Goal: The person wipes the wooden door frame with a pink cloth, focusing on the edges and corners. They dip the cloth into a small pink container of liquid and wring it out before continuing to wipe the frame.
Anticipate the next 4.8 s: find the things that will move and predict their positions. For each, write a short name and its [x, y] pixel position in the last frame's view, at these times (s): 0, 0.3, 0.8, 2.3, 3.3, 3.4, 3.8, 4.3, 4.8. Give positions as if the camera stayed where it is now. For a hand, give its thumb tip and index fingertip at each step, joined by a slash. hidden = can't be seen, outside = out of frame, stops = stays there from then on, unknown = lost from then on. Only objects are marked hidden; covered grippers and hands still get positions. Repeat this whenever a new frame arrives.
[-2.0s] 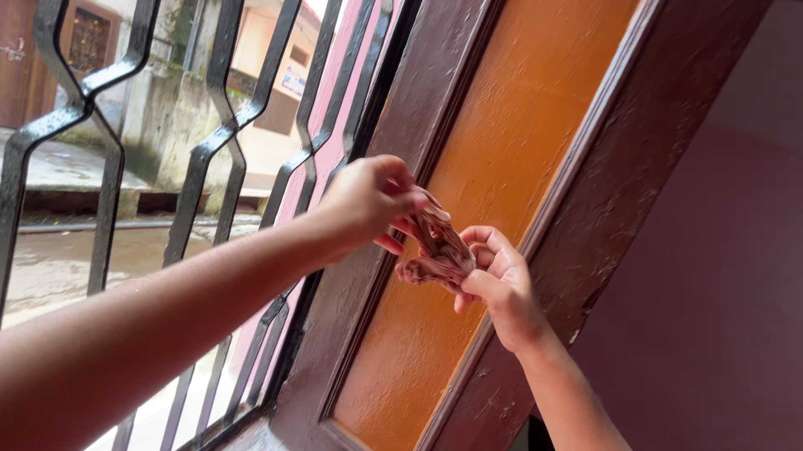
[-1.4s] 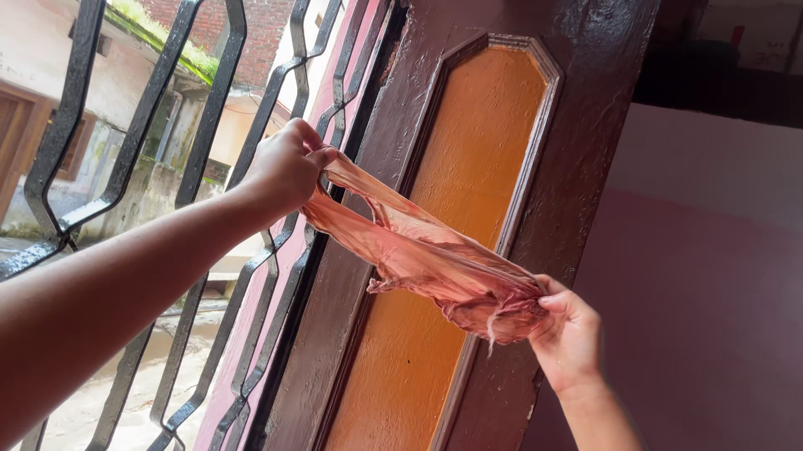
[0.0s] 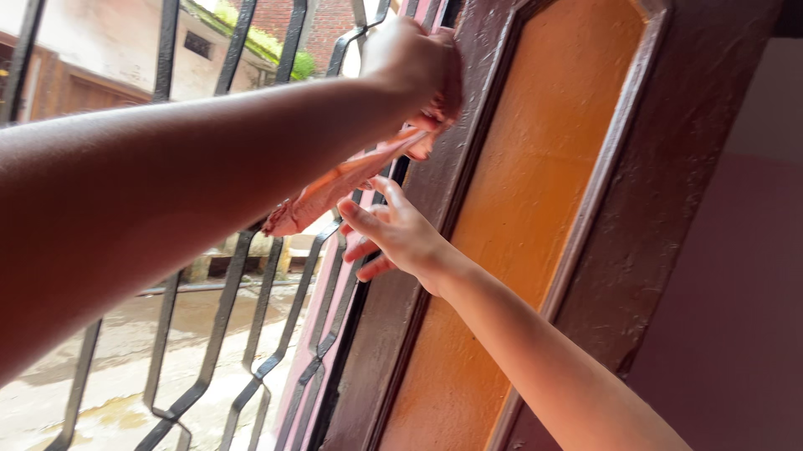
pink cloth: [370, 163] [360, 183] [399, 277] [399, 228] [617, 57] [664, 24] hidden hidden hidden
left hand: [437, 39]/[441, 79] [453, 80]/[435, 91] [396, 96]/[398, 119] [363, 222]/[374, 223] [607, 26]/[598, 38] [630, 14]/[627, 21] [724, 6]/outside [645, 19]/outside [646, 32]/outside
right hand: [350, 205]/[367, 181] [297, 220]/[293, 242] [391, 315]/[394, 329] [440, 178]/[435, 157] [601, 74]/[631, 29] [640, 79]/[673, 24] [614, 75]/outside [632, 85]/outside [632, 73]/[685, 6]

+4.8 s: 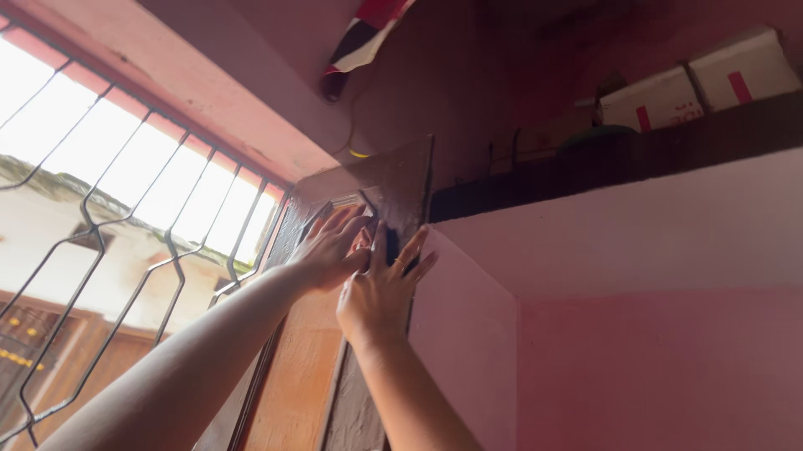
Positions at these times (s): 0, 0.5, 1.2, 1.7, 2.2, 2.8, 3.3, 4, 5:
pink cloth: hidden [374, 200] [342, 188] hidden hidden hidden hidden [331, 228] [323, 242]
left hand: [369, 255]/[374, 217] [350, 233]/[344, 200] [344, 238]/[326, 206] [359, 336]/[343, 268] unknown
right hand: [355, 282]/[372, 240] [361, 218]/[379, 171] [358, 209]/[338, 181] [367, 306]/[358, 267] [347, 322]/[371, 263] [304, 301]/[296, 252] [315, 197]/[335, 189] [327, 231]/[325, 198] [330, 263]/[326, 234]

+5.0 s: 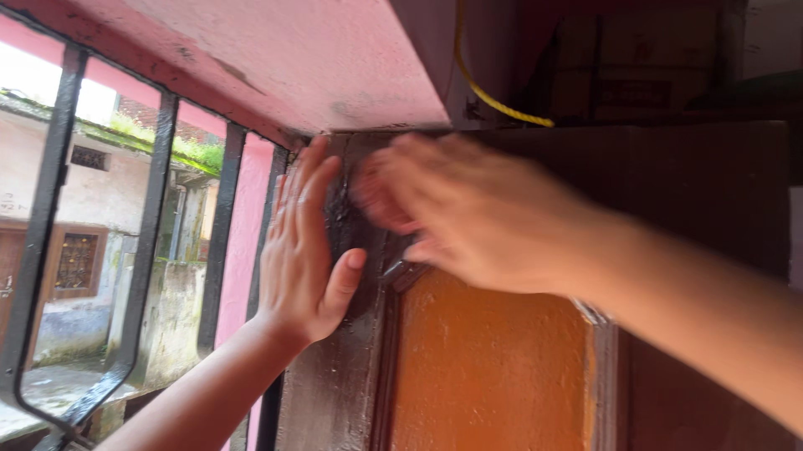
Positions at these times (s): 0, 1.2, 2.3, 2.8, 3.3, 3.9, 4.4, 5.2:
pink cloth: [383, 194] [665, 112] hidden hidden [680, 177] [728, 159] [799, 189] [712, 175]
left hand: [359, 250]/[325, 157] [462, 298]/[450, 170] unknown
right hand: [409, 254]/[386, 171] [653, 178]/[636, 113] unknown

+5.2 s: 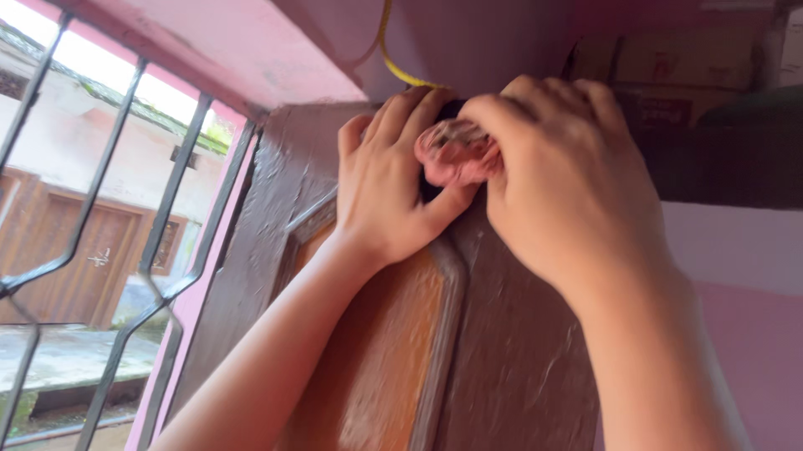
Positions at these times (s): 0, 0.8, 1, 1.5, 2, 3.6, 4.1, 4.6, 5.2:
pink cloth: [458, 153] [402, 148] [416, 59] [428, 66] [435, 125] hidden hidden hidden [433, 342]
left hand: [470, 186]/[440, 91] [387, 139]/[397, 77] [392, 147]/[383, 72] [392, 149]/[372, 61] [396, 158]/[382, 71] [423, 238]/[389, 170] [426, 340]/[402, 261] [413, 360]/[416, 295] [398, 365]/[398, 300]
right hand: [486, 156]/[476, 123] [391, 193]/[393, 105] [450, 78]/outside [428, 82]/[427, 0] [434, 141]/[428, 100] [491, 150]/[519, 162] unknown

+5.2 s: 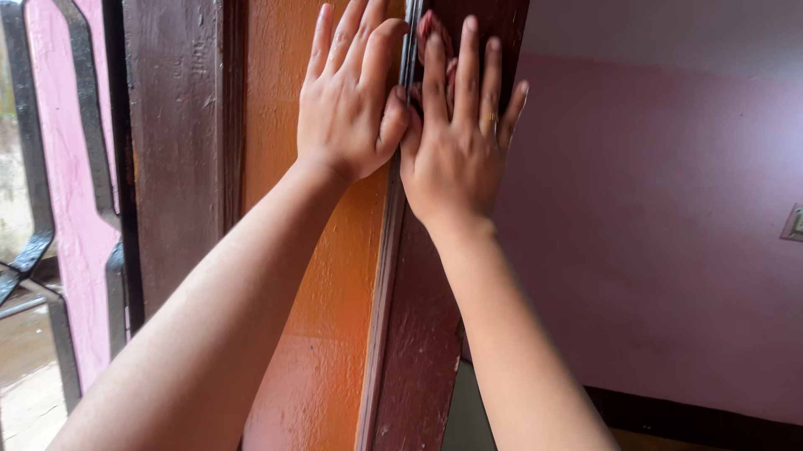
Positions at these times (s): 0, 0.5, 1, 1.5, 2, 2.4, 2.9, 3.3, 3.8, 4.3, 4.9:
pink cloth: [435, 56] outside [416, 182] outside [459, 46] [455, 84] [429, 287] [432, 244] [408, 415] [426, 293] [405, 427]
left hand: [399, 89]/[393, 17] [390, 97]/[384, 13] [389, 146]/[383, 69] [382, 149]/[387, 70] [377, 154]/[380, 63] [396, 155]/[391, 68] [406, 282]/[395, 208] [400, 297]/[388, 226] [396, 349]/[386, 278] [378, 406]/[375, 343] outside/[374, 426]
right hand: [404, 95]/[435, 28] [404, 19]/outside [383, 216]/[424, 152] [410, 39]/outside [422, 93]/[476, 15] [427, 124]/[465, 65] [397, 314]/[428, 266] [402, 234]/[433, 183] [381, 443]/[412, 394] [398, 340]/[426, 296] outside/[406, 430]

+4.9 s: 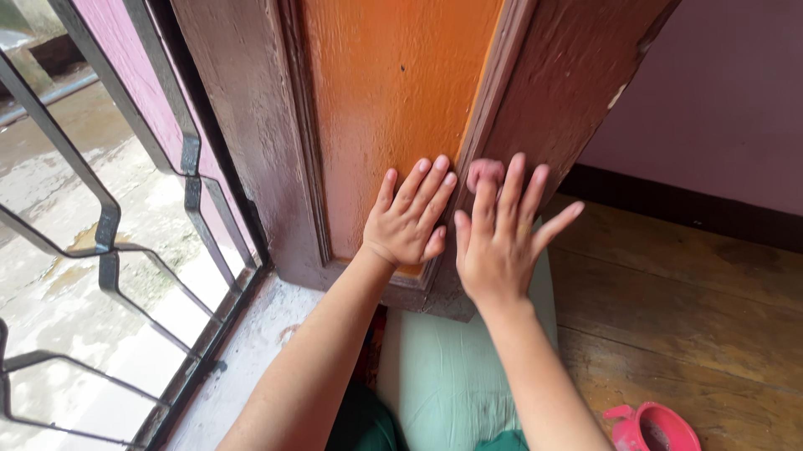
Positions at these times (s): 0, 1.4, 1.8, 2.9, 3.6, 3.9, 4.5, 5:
pink cloth: [486, 175] [536, 148] [492, 212] [560, 305] [536, 296] [526, 285] [528, 317] [529, 297]
left hand: [444, 224]/[449, 172] [440, 221]/[446, 172] [443, 221]/[448, 170] [541, 293]/[534, 292] [511, 269]/[506, 264] [462, 232]/[449, 226] [524, 284]/[523, 233] [485, 282]/[511, 247]
right hand: [460, 219]/[488, 178] [489, 194]/[534, 155] [461, 237]/[494, 207] [604, 326]/[577, 248] [636, 286]/[608, 287] [695, 283]/[684, 303] [633, 338]/[653, 250] [613, 292]/[603, 279]

